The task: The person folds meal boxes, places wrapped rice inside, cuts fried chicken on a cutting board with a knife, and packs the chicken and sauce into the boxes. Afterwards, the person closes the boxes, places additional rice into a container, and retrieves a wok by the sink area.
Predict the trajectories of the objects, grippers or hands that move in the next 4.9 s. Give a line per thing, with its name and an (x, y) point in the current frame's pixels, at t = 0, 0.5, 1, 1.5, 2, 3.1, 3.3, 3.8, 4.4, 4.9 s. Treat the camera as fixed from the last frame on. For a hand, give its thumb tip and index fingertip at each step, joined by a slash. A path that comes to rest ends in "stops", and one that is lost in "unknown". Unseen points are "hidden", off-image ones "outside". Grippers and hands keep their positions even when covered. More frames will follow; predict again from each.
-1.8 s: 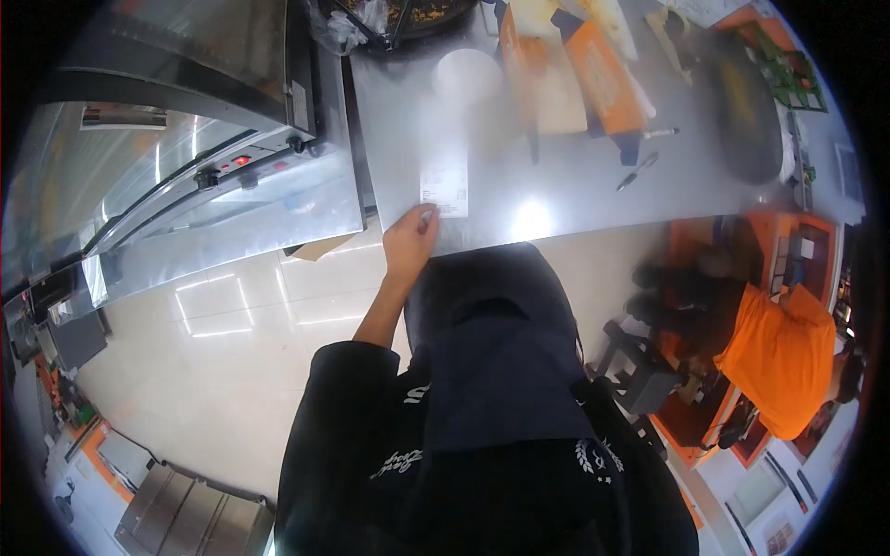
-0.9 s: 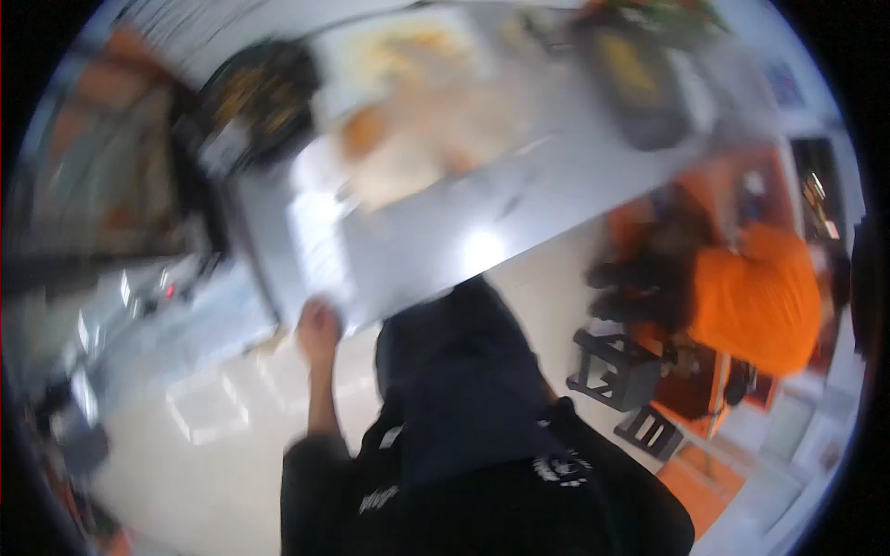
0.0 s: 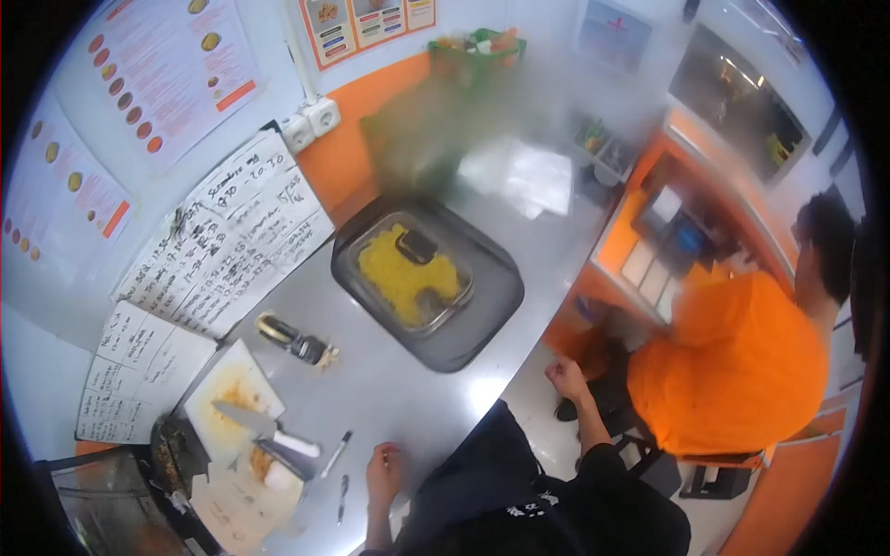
green sauce packet: hidden hidden hidden (441, 126) (433, 224) (408, 457) (400, 480) outside hidden hidden
green sauce packet: hidden hidden hidden (437, 135) (433, 235) (410, 458) (402, 479) outside hidden hidden
dark sauce packet: hidden hidden hidden hidden hidden hidden (387, 105) (260, 503) (268, 486) (288, 483)
left hand: (393, 452)/(393, 446) (420, 382)/(418, 379) (434, 405)/(427, 394) (419, 193)/(390, 190) (441, 215)/(426, 217) (403, 460)/(400, 459) (393, 487)/(392, 482) outside (250, 531)/(234, 524) (238, 545)/(226, 536)
right hand: (549, 370)/(549, 370) (439, 108)/(432, 93) (429, 93)/(428, 89) (434, 115)/(426, 119) (459, 26)/(467, 22) (460, 0)/(458, 2) (377, 94)/(370, 98) (254, 486)/(255, 495) (255, 479)/(258, 475) (269, 475)/(262, 460)

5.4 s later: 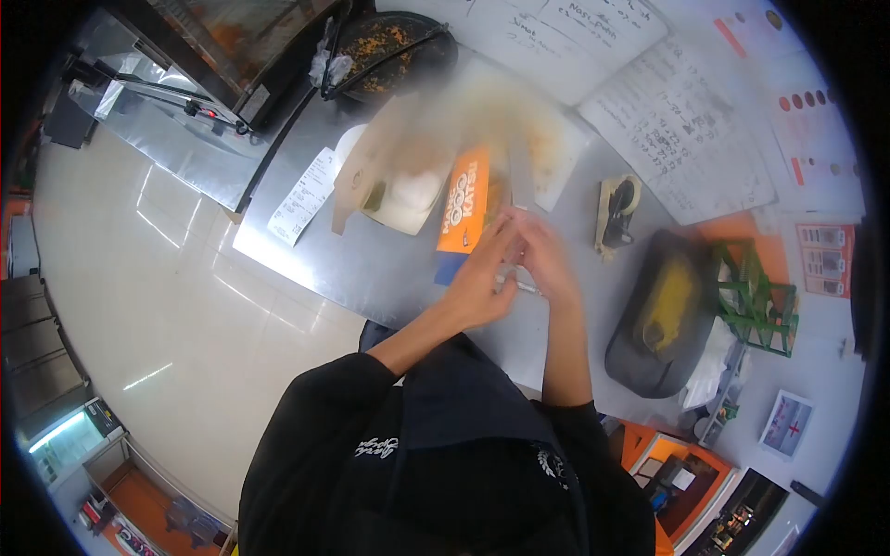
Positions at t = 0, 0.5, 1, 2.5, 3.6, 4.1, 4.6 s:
green sauce packet: (374, 196) (374, 196) (374, 196) (347, 218) hidden (426, 212) (426, 212)
green sauce packet: (509, 253) (494, 230) (494, 224) (485, 237) (485, 237) (485, 237) hidden
black pen: (470, 305) (470, 305) (470, 305) (470, 305) (485, 303) (389, 303) (325, 240)
left hand: (509, 269)/(516, 225) (484, 235)/(482, 205) (465, 225)/(460, 205) (379, 203)/(376, 193) (386, 257)/(395, 238) (291, 227)/(292, 193) (285, 239)/(298, 190)
right hand: (521, 213)/(503, 213) (513, 226)/(516, 201) (504, 212)/(507, 198) (494, 222)/(510, 205) (486, 316)/(482, 310) (382, 288)/(369, 284) (300, 225)/(302, 215)

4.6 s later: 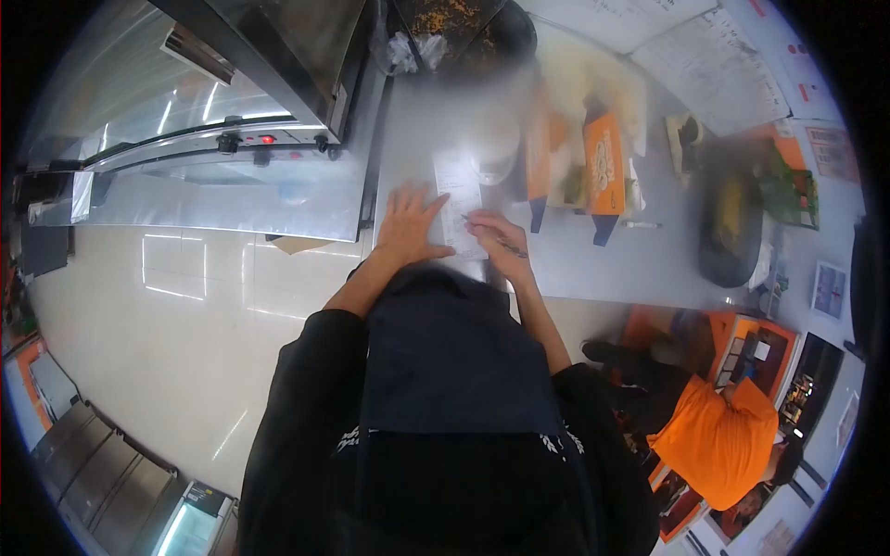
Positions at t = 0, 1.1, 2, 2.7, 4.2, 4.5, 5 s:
black pen: (498, 239) (511, 236) (516, 246) (516, 249) (468, 209) (493, 225) (466, 231)
right hand: (474, 233)/(472, 221) (472, 214)/(480, 211) (476, 224)/(484, 224) (475, 231)/(482, 230) (452, 209)/(456, 204) (479, 229)/(481, 220) (499, 233)/(504, 215)

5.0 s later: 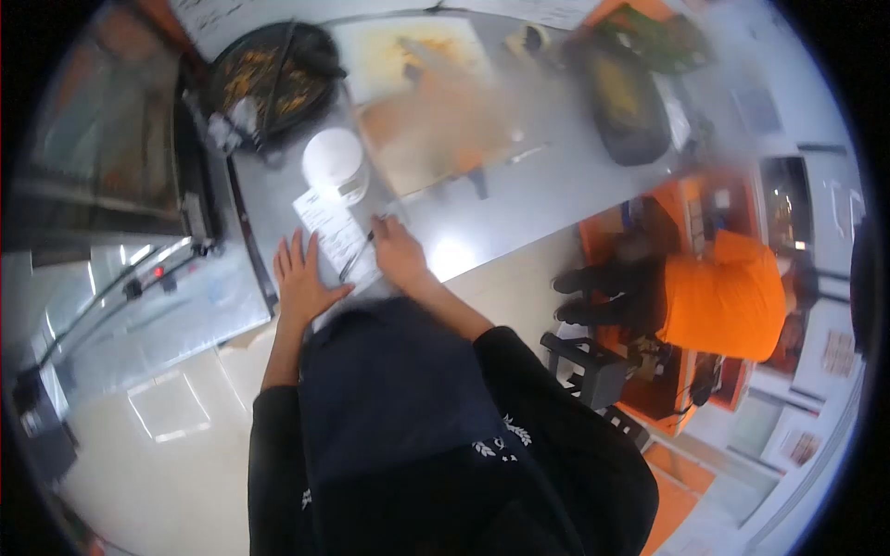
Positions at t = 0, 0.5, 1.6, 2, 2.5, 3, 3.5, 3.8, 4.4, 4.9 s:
orange Mang Katsu meal box: (470, 132) (470, 132) (507, 157) (495, 197) (496, 197) (505, 200) (505, 206) (506, 213) (498, 190) (484, 193)
dark sauce packet: hidden hidden (529, 174) (526, 189) (520, 209) (515, 229) hidden hidden hidden hidden
left hand: (349, 287)/(313, 233) (368, 282)/(366, 287) (495, 220)/(503, 195) (499, 239)/(485, 220) (491, 207)/(460, 201) (480, 208)/(472, 219) (481, 219)/(476, 237) (483, 229)/(476, 242) (510, 205)/(486, 180) (497, 224)/(502, 191)
right hand: (384, 241)/(380, 223) (492, 266)/(489, 272) (522, 102)/(511, 91) (524, 168)/(513, 142) (526, 172)/(513, 160) (539, 154)/(528, 161) (540, 168)/(523, 169) (543, 176)/(525, 174) (530, 192)/(511, 155) (521, 208)/(500, 177)

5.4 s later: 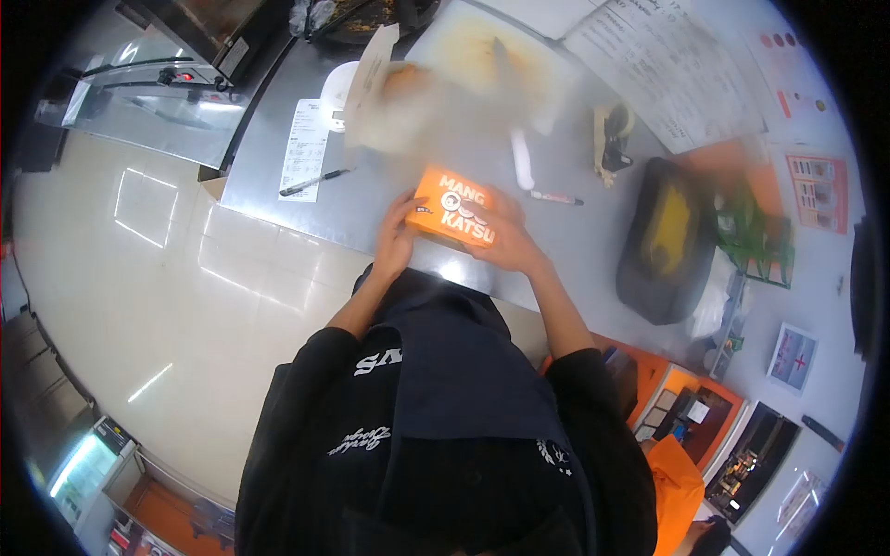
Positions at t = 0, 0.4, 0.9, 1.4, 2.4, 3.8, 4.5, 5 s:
orange Mang Katsu meal box: (455, 208) (454, 208) (467, 222) stops
orange Mang Katsu meal box: (394, 106) (394, 106) (394, 106) (388, 108) (413, 113) (435, 131) (437, 134) (435, 146)
left hand: (416, 225)/(421, 199) (412, 226)/(426, 203) (424, 240)/(435, 223) (382, 146)/(342, 150) (363, 144)/(358, 116) (387, 110)/(387, 125) (389, 108)/(384, 133) (387, 129)/(385, 141)
right hand: (473, 249)/(464, 206) (461, 249)/(460, 212) (482, 256)/(478, 225) (434, 118)/(430, 104) (465, 85)/(479, 87) (476, 108)/(473, 122) (479, 115)/(475, 128) (480, 132)/(479, 143)

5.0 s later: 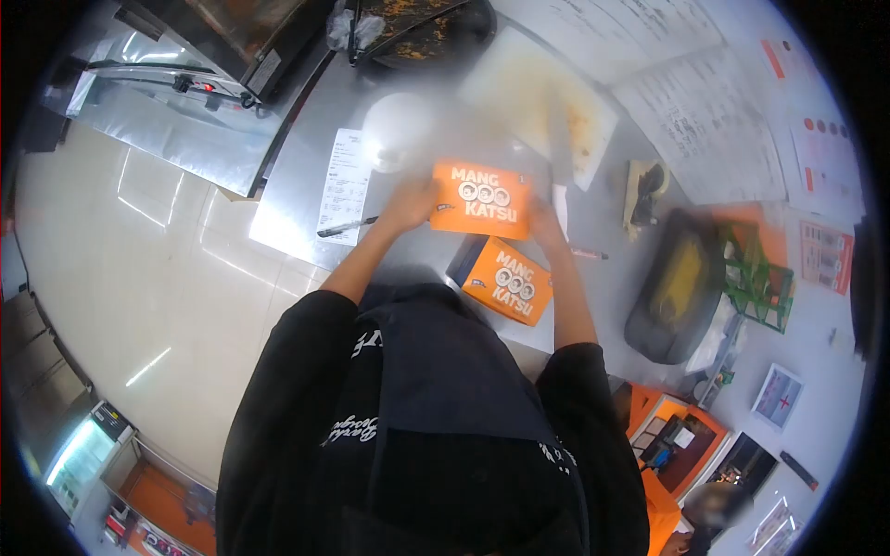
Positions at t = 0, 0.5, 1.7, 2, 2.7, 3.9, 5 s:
orange Mang Katsu meal box: (481, 200) (479, 197) (489, 178) (493, 179) (489, 180) hidden hidden
brown wrapping paper: hidden hidden hidden hidden hidden (51, 151) (74, 122)
left hand: (438, 183)/(432, 191) (457, 221)/(477, 185) (443, 179)/(453, 161) (445, 184)/(451, 162) (446, 192)/(456, 171) (163, 330)/(166, 328) (88, 119)/(93, 115)
right hand: (528, 193)/(522, 197) (485, 239)/(496, 176) (500, 223)/(505, 177) (493, 222)/(506, 182) (494, 216)/(494, 185) (131, 207)/(139, 198) (90, 115)/(91, 108)

